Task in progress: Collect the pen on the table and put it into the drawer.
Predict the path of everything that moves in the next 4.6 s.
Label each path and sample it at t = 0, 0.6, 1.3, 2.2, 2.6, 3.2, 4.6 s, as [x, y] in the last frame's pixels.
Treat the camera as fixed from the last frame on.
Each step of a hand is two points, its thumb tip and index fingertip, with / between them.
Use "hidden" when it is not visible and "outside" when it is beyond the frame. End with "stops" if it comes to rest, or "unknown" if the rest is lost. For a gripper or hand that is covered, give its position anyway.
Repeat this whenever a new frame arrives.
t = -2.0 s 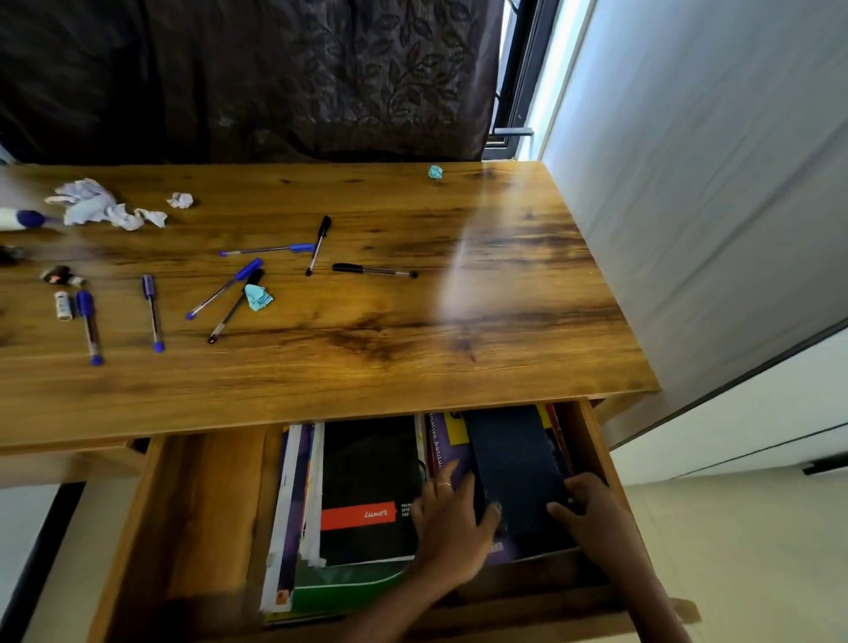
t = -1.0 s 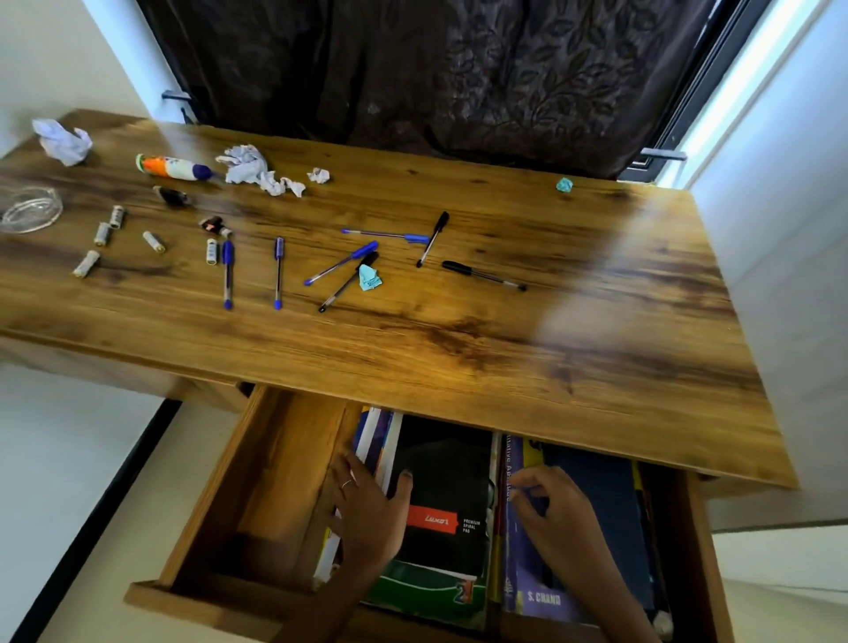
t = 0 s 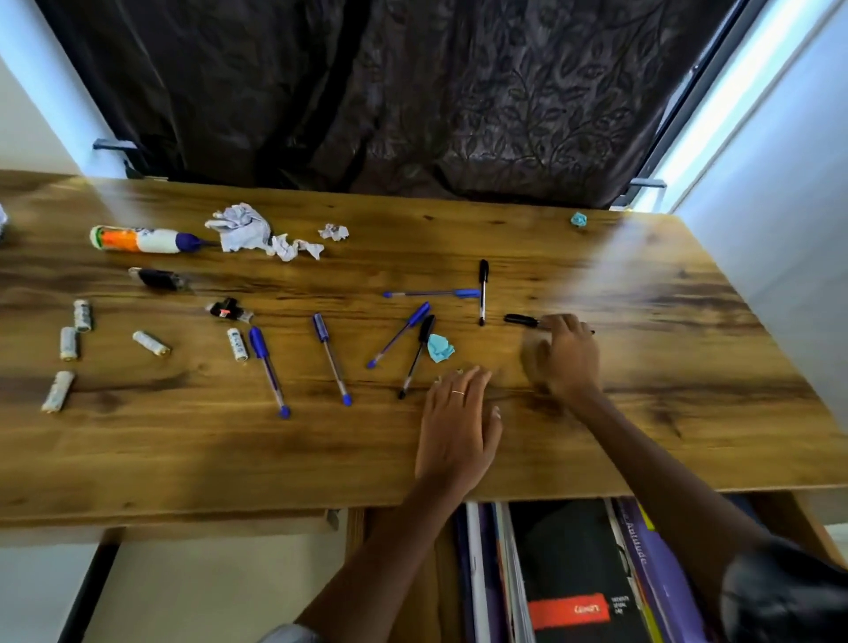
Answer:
black-capped pen: [541, 325] [519, 356] [444, 423] [435, 420] [435, 425] [427, 427] [348, 448]
black-capped pen: [482, 292] [482, 292] [482, 292] [440, 418] [441, 424] [435, 426] [359, 443]
blue-capped pen: [432, 293] [432, 293] [432, 293] [432, 293] [432, 293] [482, 297] [356, 435]
left hand: [495, 405]/[487, 371] [501, 407]/[487, 379] [456, 392]/[476, 376] [459, 394]/[473, 374] [456, 394]/[470, 372] [452, 393]/[466, 373] [364, 418]/[385, 396]
right hand: [539, 342]/[547, 321] [532, 369]/[526, 361] [480, 307]/[493, 303] [456, 446]/[442, 437] [468, 296]/[467, 280] [503, 311]/[507, 311] [407, 381]/[420, 353]

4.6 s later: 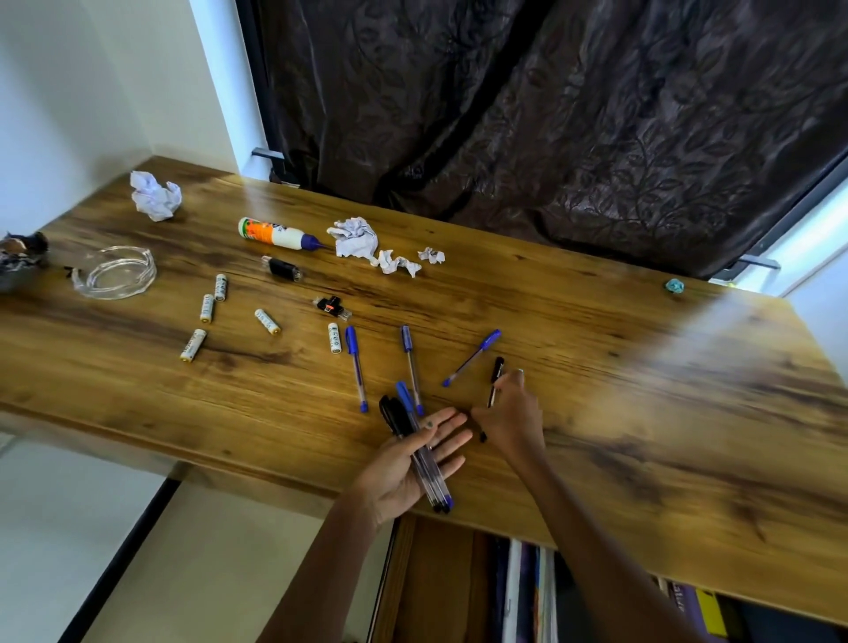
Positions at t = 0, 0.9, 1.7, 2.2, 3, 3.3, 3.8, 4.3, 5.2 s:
black-capped pen: [413, 455] [372, 447] [337, 438] [331, 436] [309, 443] [346, 450] [444, 607] hidden hidden
black-capped pen: [420, 453] [379, 444] [346, 435] [339, 432] [318, 440] [356, 448] [455, 610] hidden hidden
blue-capped pen: [424, 444] [383, 433] [346, 423] [335, 419] [314, 428] [355, 433] [465, 599] hidden hidden
black-capped pen: [492, 395] [393, 437] [358, 422] [350, 420] [330, 428] [370, 439] [470, 604] hidden hidden
blue-capped pen: [472, 358] [472, 358] [377, 429] [376, 426] [354, 435] [392, 447] [474, 616] hidden hidden
blue-capped pen: [412, 369] [412, 369] [412, 369] [383, 378] [343, 418] [388, 433] [487, 610] hidden hidden
blue-capped pen: [358, 370] [358, 370] [358, 370] [358, 370] [373, 372] [401, 435] [496, 614] hidden hidden
left hand: [435, 430]/[456, 415] [398, 417]/[416, 399] [362, 400]/[375, 379] [355, 397]/[366, 376] [341, 405]/[344, 388] [387, 418]/[401, 414] [507, 611]/[510, 591] outside outside/[436, 618]
right hand: [479, 406]/[496, 382] [451, 393]/[438, 383] [412, 377]/[411, 362] [387, 390]/[387, 367] [372, 381]/[378, 371] [400, 449]/[402, 431] [530, 521]/[525, 536] [472, 577]/[448, 574] [434, 589]/[420, 587]

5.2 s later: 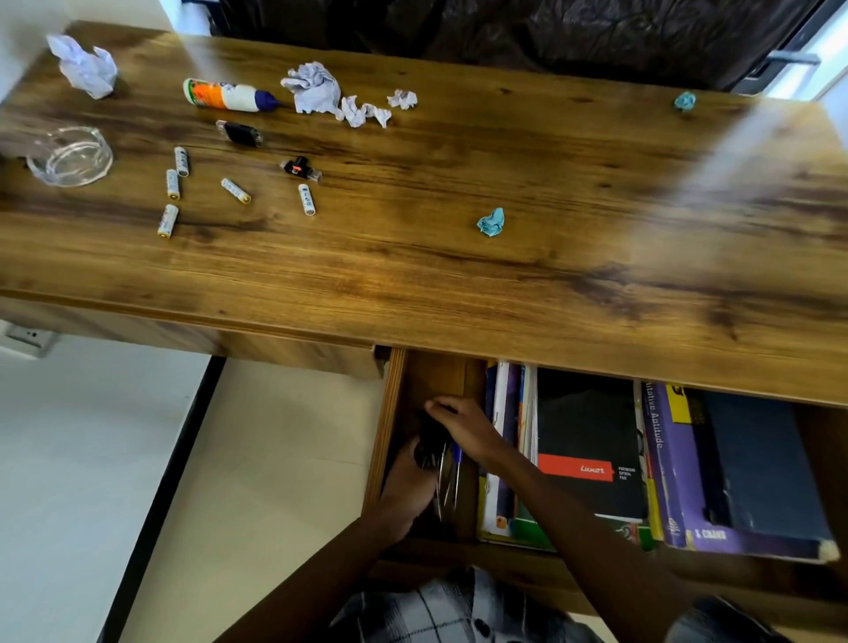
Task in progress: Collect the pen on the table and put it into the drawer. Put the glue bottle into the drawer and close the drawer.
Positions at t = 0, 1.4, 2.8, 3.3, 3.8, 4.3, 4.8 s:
left hand: [441, 463]/[434, 431] [412, 425]/[412, 382] [392, 409]/[386, 373] [393, 411]/[387, 374] [398, 410]/[386, 371] [382, 393]/[376, 355] [283, 226]/[265, 201]
right hand: [427, 406]/[417, 408] [425, 480]/[439, 435] [405, 464]/[452, 420] [436, 451]/[461, 398] [413, 450]/[429, 399] [431, 374]/[419, 361] [321, 216]/[307, 202]

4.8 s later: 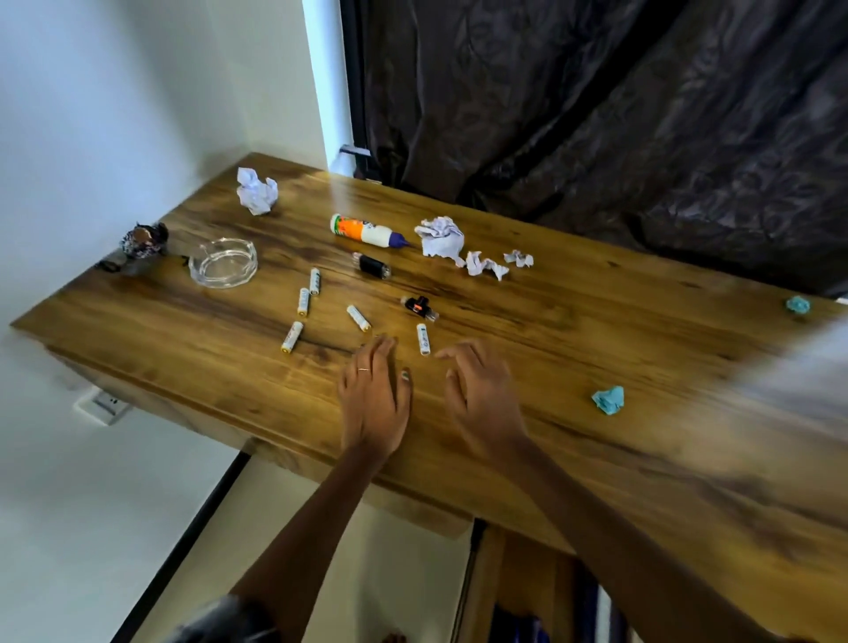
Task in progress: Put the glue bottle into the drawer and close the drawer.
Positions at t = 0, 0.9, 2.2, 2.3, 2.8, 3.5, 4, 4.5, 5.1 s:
wooden drawer: [556, 597] [556, 597] [556, 597] [556, 597] [556, 597] [556, 597] [556, 597] [556, 597] outside
white and orange glue bottle: [367, 232] [365, 229] [699, 571] [687, 588] outside outside outside outside outside
left hand: [405, 368]/[391, 339] [405, 353]/[381, 324] [700, 586]/[682, 526] [686, 595]/[671, 538] outside/[559, 633] outside outside outside outside
right hand: [452, 373]/[441, 356] [390, 238]/[390, 225] [697, 515]/[710, 476] [688, 541]/[703, 493] [598, 634]/[641, 556] outside/[585, 614] outside/[606, 627] outside outside

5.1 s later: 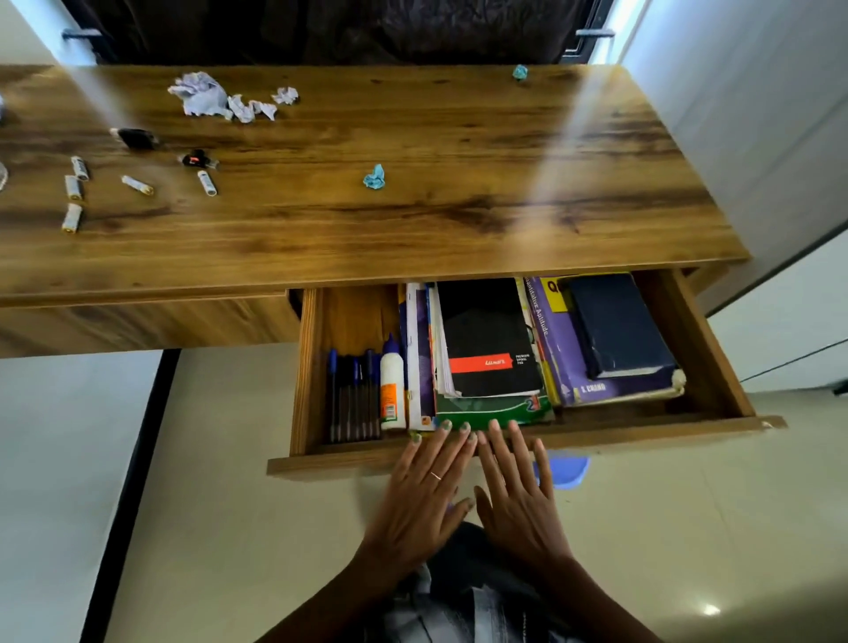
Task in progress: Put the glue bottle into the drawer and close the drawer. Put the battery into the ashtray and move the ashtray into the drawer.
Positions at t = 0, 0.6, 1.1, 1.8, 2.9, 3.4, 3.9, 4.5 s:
wooden drawer: [517, 371] [512, 353] [502, 321] [502, 318] [456, 319] [456, 319] [456, 319] hidden
white battery: [72, 217] [72, 217] [72, 217] [72, 217] [72, 217] [72, 217] [72, 217] [41, 201]
white battery: [207, 183] [207, 183] [207, 183] [207, 183] [207, 183] [207, 183] [207, 183] [170, 171]
left hand: [474, 494]/[469, 437] [466, 461]/[459, 400] [442, 371]/[442, 313] [397, 328]/[435, 264] [298, 308]/[279, 269] [168, 283]/[152, 253] [59, 230]/[48, 218] [27, 178]/[31, 189]
right hand: [482, 485]/[485, 428] [477, 466]/[477, 392] [479, 364]/[467, 310] [476, 349]/[459, 289] [331, 327]/[308, 274] [206, 299]/[196, 265] [147, 211]/[156, 189] [163, 170]/[171, 157]

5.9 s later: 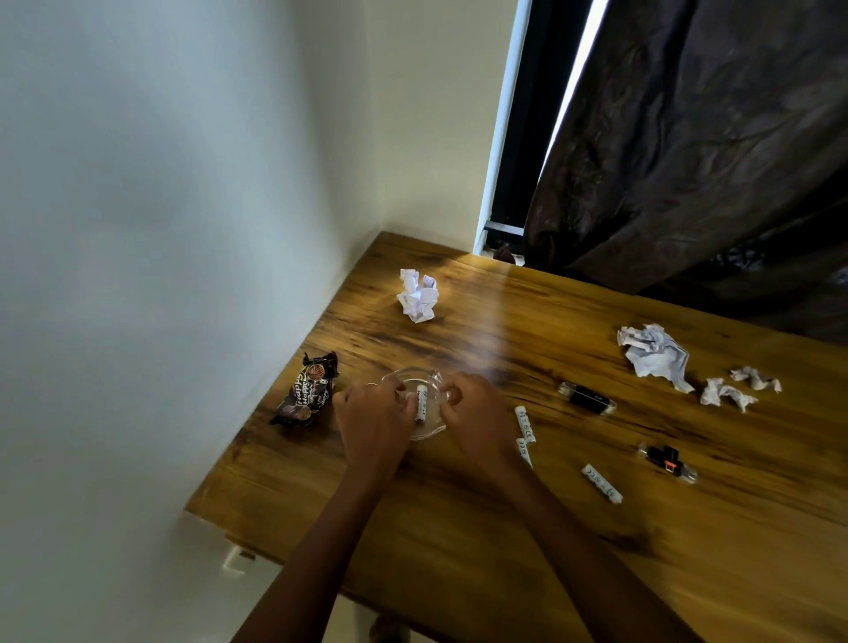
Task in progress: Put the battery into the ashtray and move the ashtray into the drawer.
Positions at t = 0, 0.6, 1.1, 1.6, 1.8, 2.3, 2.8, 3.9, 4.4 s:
white battery: [525, 452] [525, 452] [506, 446] [411, 388] [407, 398] hidden hidden hidden hidden
white battery: [602, 484] [594, 471] [553, 439] [514, 407] [468, 390] hidden hidden hidden hidden
white battery: [525, 423] [525, 423] [531, 421] [508, 414] [463, 400] hidden hidden hidden hidden
left hand: [410, 388]/[400, 380] [548, 457]/[520, 428] [505, 442]/[495, 434] [410, 387]/[399, 381] [408, 392]/[390, 391] [399, 397]/[386, 385] [412, 424]/[375, 383] outside/[463, 577] outside/[478, 639]
right hand: [444, 391]/[440, 385] [592, 473]/[583, 445] [529, 413]/[529, 400] [506, 411]/[504, 396] [457, 397]/[458, 374] [425, 385]/[430, 375] [411, 381]/[385, 370] outside outside

